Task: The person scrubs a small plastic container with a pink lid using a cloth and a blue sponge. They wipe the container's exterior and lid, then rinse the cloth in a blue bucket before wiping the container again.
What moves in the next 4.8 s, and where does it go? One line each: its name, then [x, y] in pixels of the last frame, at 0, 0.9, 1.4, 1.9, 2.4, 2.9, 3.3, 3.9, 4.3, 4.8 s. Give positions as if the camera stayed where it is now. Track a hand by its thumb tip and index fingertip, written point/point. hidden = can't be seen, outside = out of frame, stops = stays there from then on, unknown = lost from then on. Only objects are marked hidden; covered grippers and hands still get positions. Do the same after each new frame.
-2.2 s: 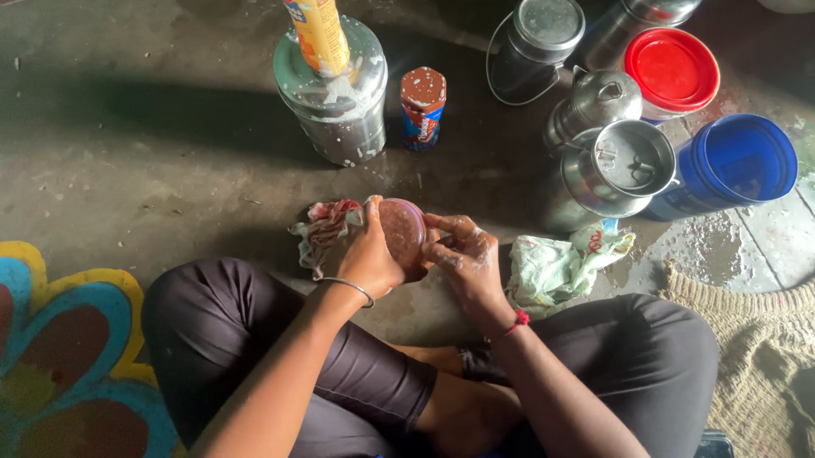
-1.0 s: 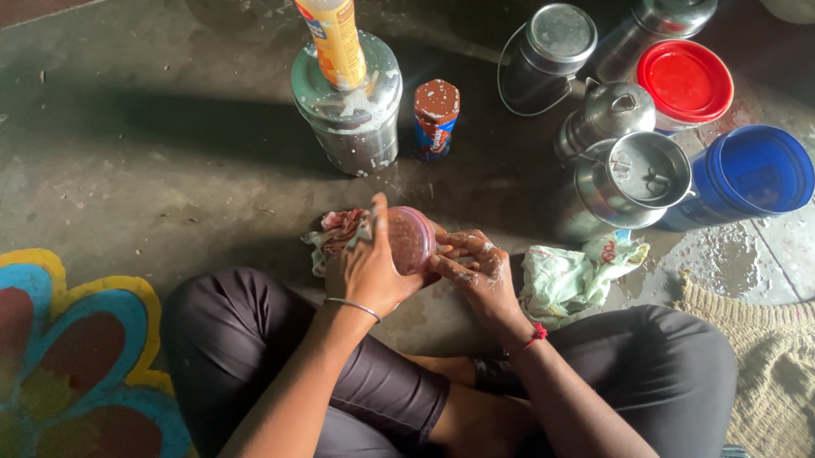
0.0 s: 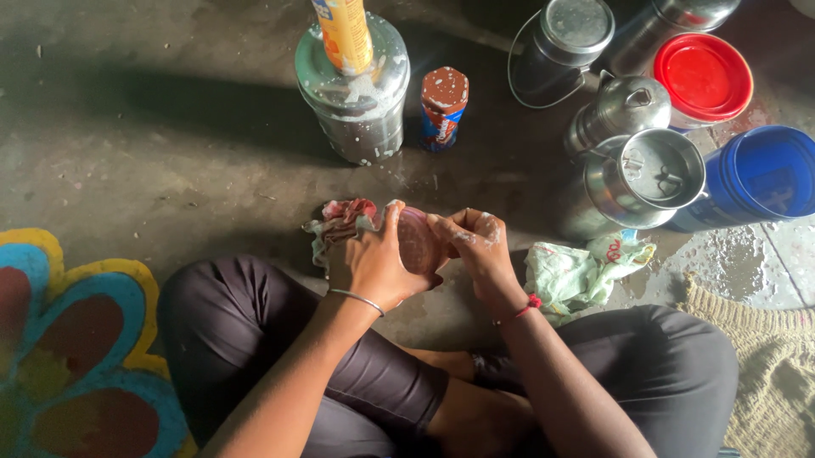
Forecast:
small plastic container with pink lid: [419, 240] [425, 245] [420, 240] [419, 242] [430, 255] [433, 255] [432, 236] [438, 237] [443, 246] [444, 241]
left hand: [437, 283]/[394, 198] [434, 291]/[408, 202] [438, 279]/[395, 201] [438, 278]/[373, 213] [431, 287]/[403, 221] [439, 283]/[410, 223] [443, 292]/[400, 228] [440, 276]/[410, 196] [448, 284]/[451, 209] [437, 275]/[453, 205]
right hand: [436, 220]/[440, 233] [445, 224]/[447, 235] [447, 261]/[454, 247] [443, 265]/[441, 245] [472, 260]/[460, 245] [466, 263]/[463, 245] [439, 270]/[468, 219] [478, 260]/[481, 239] [456, 268]/[464, 224] [459, 263]/[467, 224]

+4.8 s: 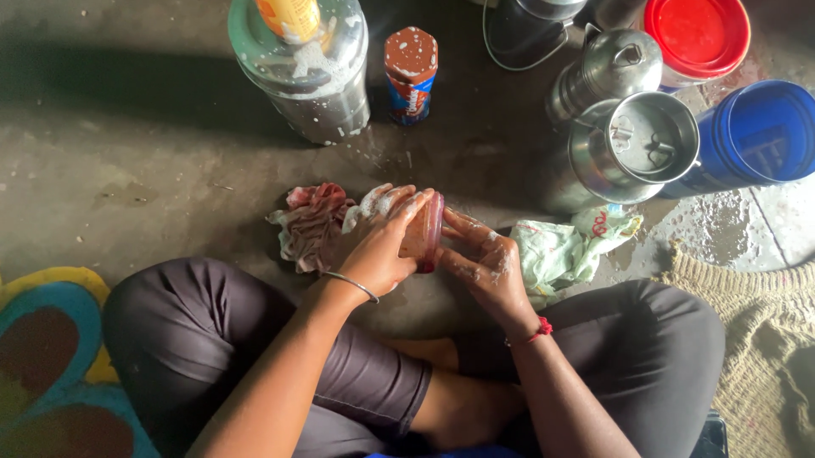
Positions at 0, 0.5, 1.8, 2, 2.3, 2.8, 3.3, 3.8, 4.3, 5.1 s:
small plastic container with pink lid: [422, 230] [422, 233] [430, 218] [433, 225] [436, 235] [439, 242] [428, 223] stops
left hand: [415, 266]/[429, 191] [406, 265]/[430, 191] [436, 280]/[407, 178] [443, 286]/[406, 172] [448, 288]/[427, 192] [419, 278]/[435, 212] [433, 254]/[413, 187] [417, 253]/[422, 184] [431, 256]/[420, 186] [430, 255]/[423, 187]
right hand: [438, 254]/[445, 209] [452, 203]/[444, 206] [437, 230]/[443, 181] [436, 249]/[443, 191] [432, 268]/[443, 199] [466, 212]/[456, 205] [452, 234]/[443, 214] [449, 215]/[459, 213] [454, 252]/[455, 220] [446, 225]/[457, 220]

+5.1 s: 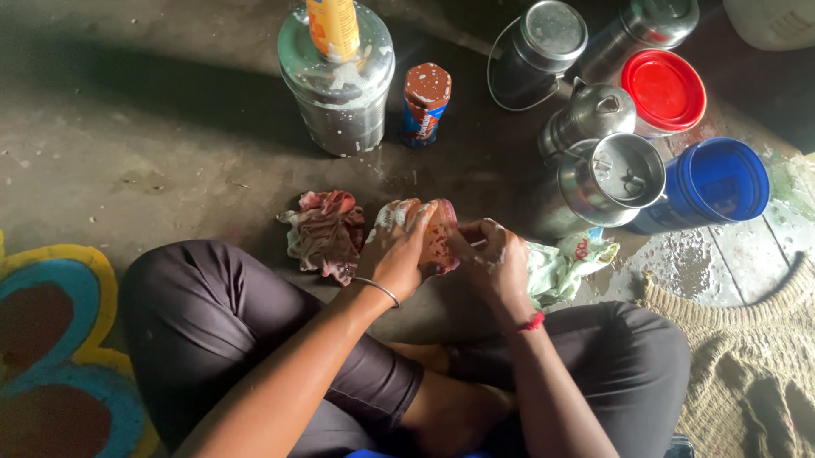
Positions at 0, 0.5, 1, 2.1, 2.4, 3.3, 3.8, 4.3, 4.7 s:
small plastic container with pink lid: [438, 235] [439, 234] [433, 228] [449, 224] stops
left hand: [433, 265]/[433, 201] [415, 263]/[431, 201] [427, 261]/[411, 197] [428, 208]/[418, 219] [434, 224]/[426, 210] [435, 223]/[429, 204] [437, 221]/[427, 204] [439, 221]/[429, 203] [430, 223]/[427, 205]
right hand: [453, 233]/[461, 231] [453, 246]/[458, 232] [444, 252]/[445, 227] [468, 247]/[477, 197] stops

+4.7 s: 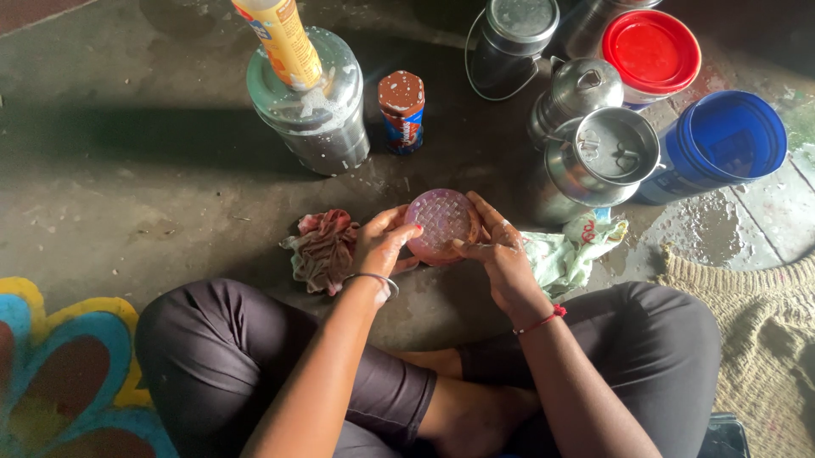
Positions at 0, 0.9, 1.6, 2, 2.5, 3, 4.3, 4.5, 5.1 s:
blue sponge bar: hidden hidden hidden hidden hidden hidden [717, 175] [483, 222] [457, 240]
left hand: [418, 228]/[415, 209] [423, 224]/[417, 206] [430, 229]/[415, 210] [426, 229]/[417, 208] [431, 216]/[420, 205] [421, 205]/[415, 206] [310, 183]/[317, 184] [386, 191]/[385, 186] [419, 212]/[418, 190]
right hand: [457, 246]/[469, 196] [457, 246]/[467, 196] [460, 244]/[470, 194] [459, 243]/[470, 193] [458, 244]/[469, 194] [446, 245]/[464, 204] [694, 211]/[722, 198] [513, 227]/[512, 208] [464, 237]/[468, 229]

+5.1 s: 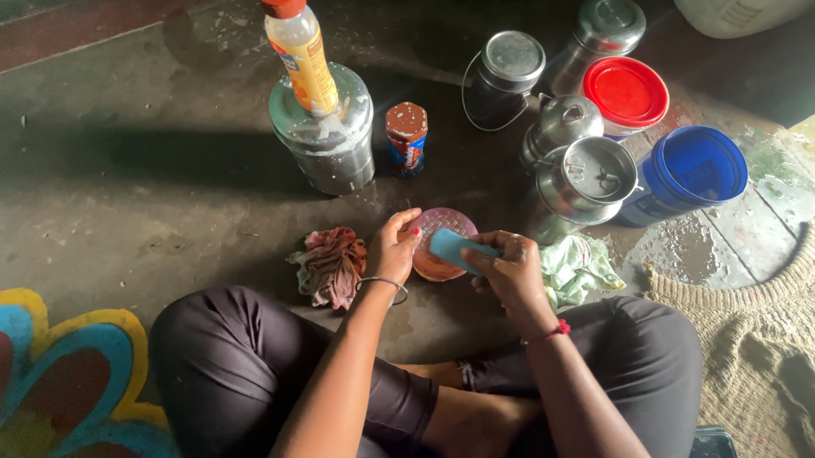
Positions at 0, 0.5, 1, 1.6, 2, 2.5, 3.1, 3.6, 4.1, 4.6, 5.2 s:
red and white cloth: [330, 265] [330, 265] [330, 265] [330, 265] [330, 265] [330, 265] [352, 279] [463, 227] [417, 223] [426, 210] hidden
blue sponge bar: [460, 251] [505, 236] [484, 244] [463, 259] [451, 239] [480, 262] [548, 262] [552, 271] stops
left hand: [421, 231]/[420, 210] [235, 252]/[226, 246] [6, 423]/[104, 390] [433, 270]/[421, 209] [435, 274]/[417, 214] [430, 269]/[412, 211] [364, 239]/[349, 238] [435, 265]/[421, 212] [449, 277]/[423, 209] stops
right hand: [465, 250]/[468, 244] [518, 244]/[512, 237] [487, 252]/[482, 241] [450, 272]/[463, 230] [440, 255]/[452, 217] [471, 275]/[477, 246] [540, 271]/[557, 256] [467, 258]/[473, 214] [430, 262]/[412, 245] [437, 243]/[420, 225] [443, 259]/[417, 242]

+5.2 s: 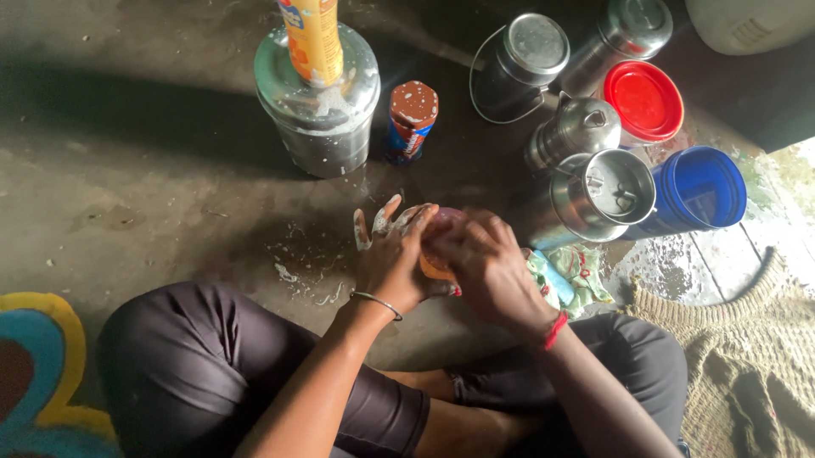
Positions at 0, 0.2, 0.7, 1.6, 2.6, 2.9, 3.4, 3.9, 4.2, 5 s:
right hand: [456, 269]/[430, 248] [454, 278]/[431, 251] [463, 271]/[440, 243] [440, 280]/[419, 251] [458, 248]/[436, 223] [448, 263]/[424, 233] [451, 269]/[423, 241] [450, 282]/[420, 246] [449, 276]/[423, 239] [458, 285]/[436, 241]

